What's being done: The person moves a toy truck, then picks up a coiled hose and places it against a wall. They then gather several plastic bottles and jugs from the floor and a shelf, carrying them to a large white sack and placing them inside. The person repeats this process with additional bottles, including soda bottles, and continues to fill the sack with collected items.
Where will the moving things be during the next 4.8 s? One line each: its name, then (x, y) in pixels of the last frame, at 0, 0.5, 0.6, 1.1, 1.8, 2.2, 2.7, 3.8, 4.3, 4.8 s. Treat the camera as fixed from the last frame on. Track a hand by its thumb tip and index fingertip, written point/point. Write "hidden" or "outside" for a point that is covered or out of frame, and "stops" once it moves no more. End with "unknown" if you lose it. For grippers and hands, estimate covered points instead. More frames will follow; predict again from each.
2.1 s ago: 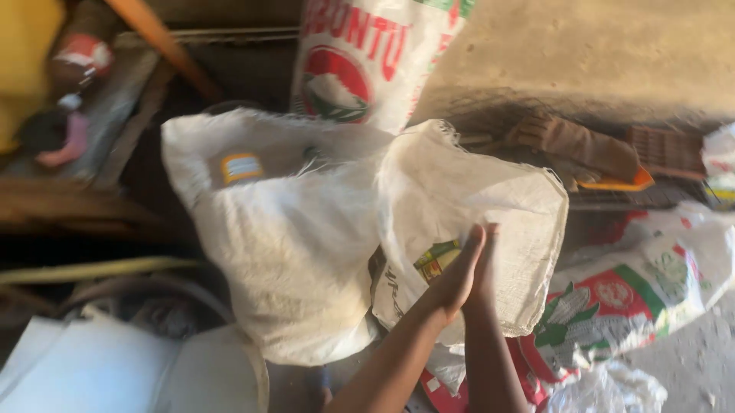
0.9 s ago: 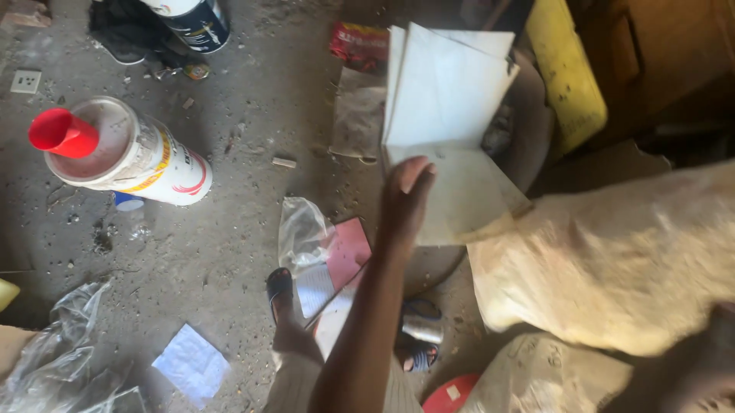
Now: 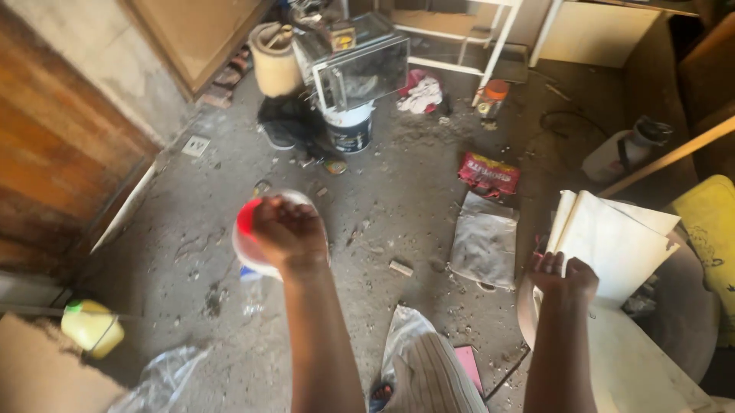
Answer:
left hand: (268, 196)/(274, 204) (370, 66)/(373, 70) (393, 51)/(397, 54) outside outside (417, 17)/(416, 21) (417, 73)/(418, 79) (399, 82)/(388, 84) (398, 85)/(393, 90) (395, 88)/(390, 92)
right hand: (570, 264)/(563, 255) (594, 168)/(592, 168) (589, 148)/(588, 149) (555, 77)/(557, 77) outside (426, 32)/(424, 35) (424, 52)/(423, 52) (414, 75)/(417, 78) (410, 74)/(415, 78) (416, 75)/(419, 78)

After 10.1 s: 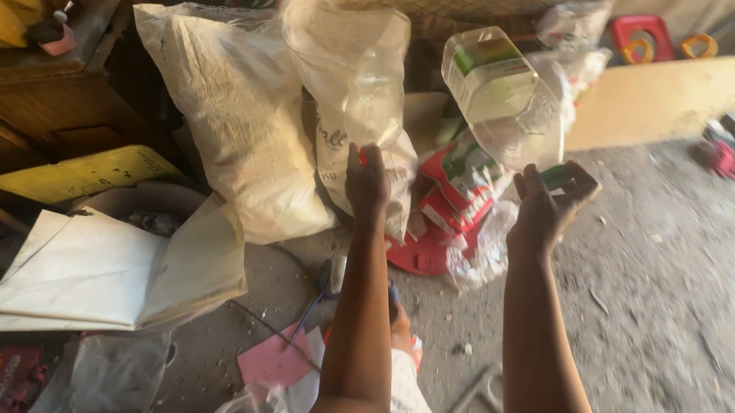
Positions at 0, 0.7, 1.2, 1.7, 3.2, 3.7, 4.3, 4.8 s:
clear plastic bottle with red cap: (372, 99) (343, 19) hidden hidden hidden hidden hidden hidden
clear square bottle with green label and cap: (505, 101) (412, 7) (359, 38) hidden hidden hidden hidden hidden
left hand: (369, 146)/(358, 148) (354, 30)/(344, 32) (372, 90)/(360, 85) (340, 58)/(338, 58) (208, 200)/(200, 214) (167, 108)/(163, 121) (116, 53)/(118, 58) (63, 35)/(66, 40)
right hand: (529, 169)/(566, 168) (432, 18)/outside (363, 41)/(350, 26) (352, 33)/(352, 36) (272, 104)/(270, 98) (225, 62)/(225, 58) (119, 35)/(124, 28) (82, 23)/(101, 20)

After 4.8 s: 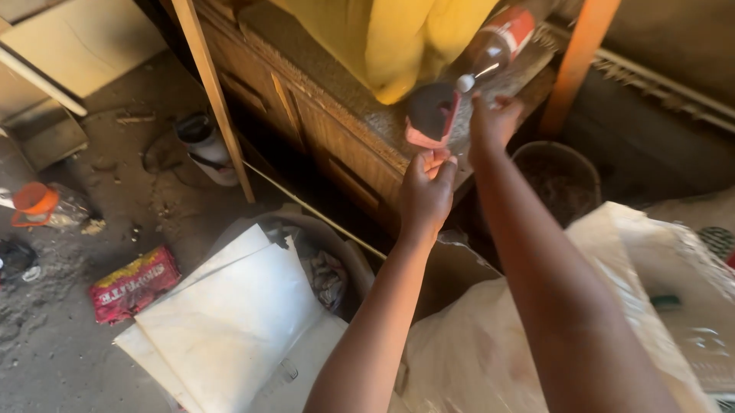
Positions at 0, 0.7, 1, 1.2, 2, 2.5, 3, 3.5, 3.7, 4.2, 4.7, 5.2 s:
brown soda bottle with red label: (502, 40) (544, 42) outside hidden hidden hidden hidden hidden hidden hidden hidden hidden
left hand: (451, 160)/(445, 154) (437, 180)/(434, 174) (684, 302)/(674, 287) outside outside outside outside unknown
right hand: (476, 94)/(499, 98) (573, 39)/(587, 59) outside unknown

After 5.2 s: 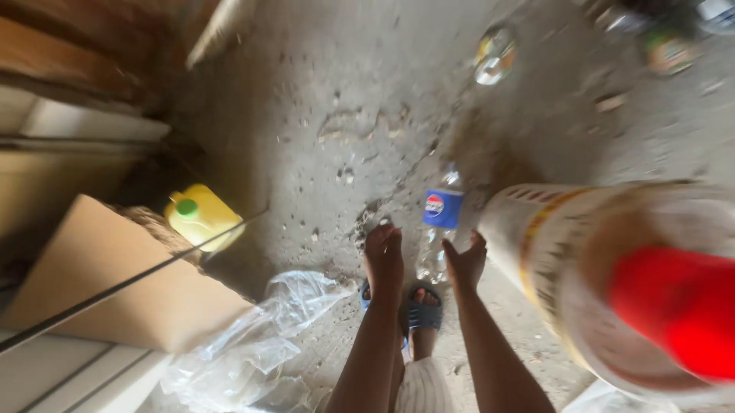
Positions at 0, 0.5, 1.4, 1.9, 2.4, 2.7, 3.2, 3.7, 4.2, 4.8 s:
clear Pepsi bottle with blue label: (440, 221) (432, 218) hidden hidden hidden hidden hidden hidden outside outside
left hand: (396, 230)/(390, 224) (401, 251)/(384, 243) outside unknown
right hand: (443, 239)/(476, 227) (412, 247)/(455, 226) unknown

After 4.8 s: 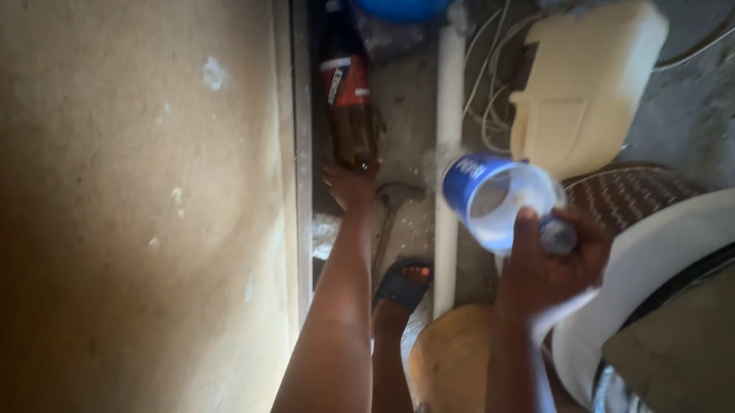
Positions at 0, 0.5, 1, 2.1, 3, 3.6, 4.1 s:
clear Pepsi bottle with blue label: (498, 202) (577, 279) hidden hidden hidden outside outside
brown soda bottle with red label: (348, 94) (364, 211) hidden outside outside outside outside
left hand: (379, 160)/(320, 163) (412, 285)/(396, 268) outside outside outside outside outside
right hand: (527, 218)/(555, 221) (625, 339)/(687, 347) unknown

